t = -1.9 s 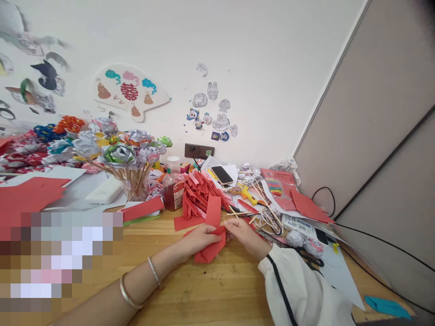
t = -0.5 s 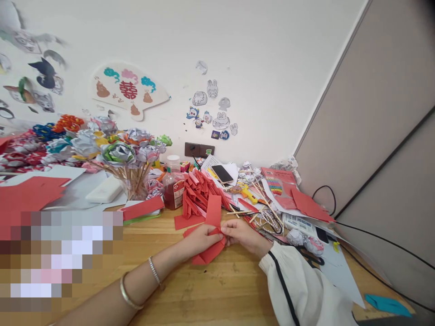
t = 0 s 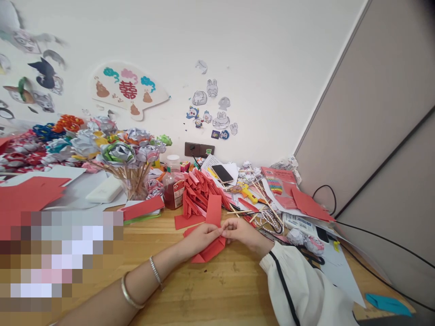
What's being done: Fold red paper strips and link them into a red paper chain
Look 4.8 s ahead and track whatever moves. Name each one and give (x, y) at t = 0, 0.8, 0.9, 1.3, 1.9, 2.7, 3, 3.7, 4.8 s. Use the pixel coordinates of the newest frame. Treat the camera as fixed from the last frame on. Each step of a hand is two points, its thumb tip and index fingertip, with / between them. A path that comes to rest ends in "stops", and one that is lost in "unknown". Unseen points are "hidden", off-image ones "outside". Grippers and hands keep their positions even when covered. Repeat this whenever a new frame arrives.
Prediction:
red paper strip with folded corners: (209, 244) (220, 249) (221, 248) (221, 248) (220, 249) (222, 243) (217, 224) (218, 219) (219, 224)
left hand: (227, 228)/(222, 244) (221, 226)/(219, 234) (223, 228)/(220, 236) (224, 229)/(222, 237) (223, 229)/(218, 239) (222, 223)/(216, 232) (210, 210)/(207, 216) (213, 213)/(213, 212) (219, 218)/(216, 219)
right hand: (222, 234)/(221, 233) (224, 229)/(223, 234) (225, 228)/(224, 233) (224, 229)/(223, 233) (224, 229)/(223, 234) (221, 230)/(223, 238) (227, 220)/(221, 222) (228, 218)/(223, 225) (230, 220)/(224, 217)

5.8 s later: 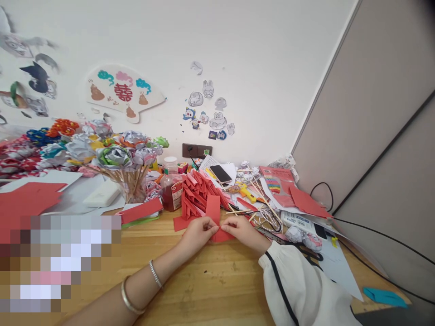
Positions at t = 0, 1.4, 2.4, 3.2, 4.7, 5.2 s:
red paper strip with folded corners: (220, 233) (215, 219) (219, 218) (220, 222) (222, 228) (220, 226)
left hand: (221, 227)/(218, 232) (217, 221)/(211, 215) (214, 216)/(215, 213) (218, 218)/(215, 219) (222, 224)/(216, 230) (224, 230)/(220, 226)
right hand: (222, 227)/(221, 232) (220, 227)/(218, 227) (229, 217)/(221, 215) (229, 219)/(221, 218) (229, 222)/(228, 228) (227, 222)/(224, 225)

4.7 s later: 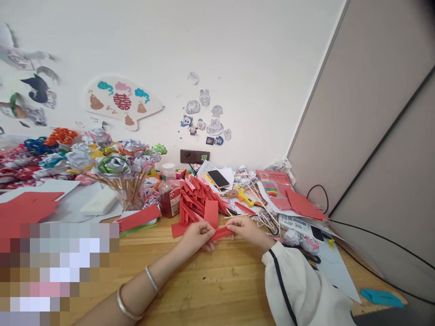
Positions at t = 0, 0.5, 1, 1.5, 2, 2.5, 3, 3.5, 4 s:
red paper strip with folded corners: (220, 233) (218, 231) (216, 230) (215, 231) (216, 228) (217, 223) (219, 221) (231, 190) hidden
left hand: (220, 229)/(214, 235) (222, 235)/(219, 231) (217, 230)/(217, 227) (221, 232)/(219, 229) (215, 223)/(211, 228) (212, 218)/(212, 226) (210, 217)/(205, 225) (214, 241)/(212, 229) (207, 233)/(212, 227)
right hand: (227, 227)/(227, 233) (225, 227)/(223, 230) (223, 230)/(220, 227) (222, 232)/(219, 229) (221, 231)/(223, 238) (228, 223)/(228, 233) (231, 218)/(233, 228) (242, 196)/(238, 201) (220, 213)/(219, 203)

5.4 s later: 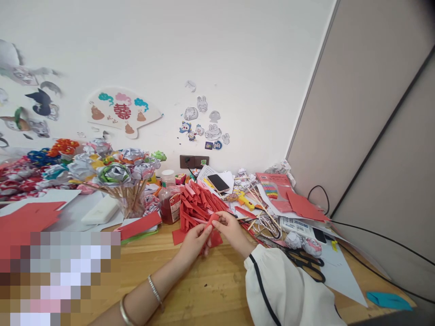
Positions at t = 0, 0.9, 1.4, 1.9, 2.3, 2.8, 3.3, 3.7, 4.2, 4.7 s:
rectangular red paper strip: (211, 226) (209, 229) (209, 229) (208, 235) (207, 238) (211, 231) (214, 224) (217, 221) (217, 225) (212, 240)
left hand: (214, 225)/(210, 237) (215, 227)/(210, 238) (214, 228)/(210, 239) (215, 227)/(215, 235) (214, 226)/(214, 236) (215, 228)/(213, 237) (214, 225)/(212, 231) (213, 224)/(212, 229) (215, 225)/(212, 233) (215, 230)/(218, 232)
right hand: (213, 222)/(212, 216) (214, 222)/(210, 214) (214, 222)/(210, 217) (216, 220)/(212, 215) (216, 219)/(213, 212) (221, 215)/(217, 210) (226, 210)/(224, 205) (217, 220)/(214, 218) (225, 212)/(221, 215) (219, 218)/(220, 229)

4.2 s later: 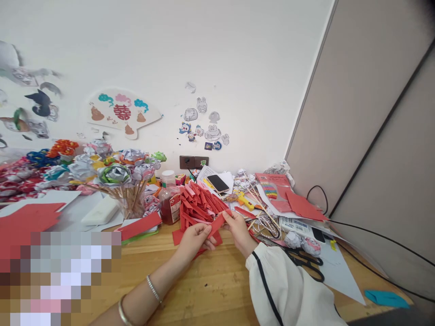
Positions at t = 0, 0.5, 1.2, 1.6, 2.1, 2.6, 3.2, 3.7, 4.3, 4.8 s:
rectangular red paper strip: (217, 225) (212, 239) (212, 230) (209, 233) (208, 239) (207, 243) (207, 242) (206, 242) (216, 245) (218, 247)
right hand: (224, 213)/(221, 216) (219, 218)/(220, 229) (220, 215)/(211, 223) (217, 218)/(214, 228) (214, 223)/(212, 227) (214, 225)/(216, 230) (213, 226)/(216, 234) stops

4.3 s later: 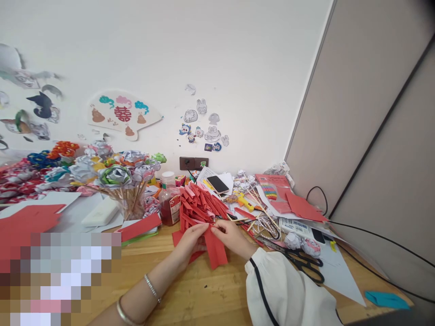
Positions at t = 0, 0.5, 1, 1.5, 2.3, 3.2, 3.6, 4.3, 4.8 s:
rectangular red paper strip: (215, 246) (218, 248) (218, 250) (219, 251) (222, 254) (221, 252) (219, 243) (211, 236) (206, 225)
left hand: (210, 225)/(212, 228) (209, 224)/(213, 228) (212, 227)/(212, 233) (213, 231)/(208, 236) (215, 237)/(210, 235) (218, 238)/(210, 245) (216, 232)/(210, 241) (207, 223)/(204, 225) (194, 214)/(190, 208)

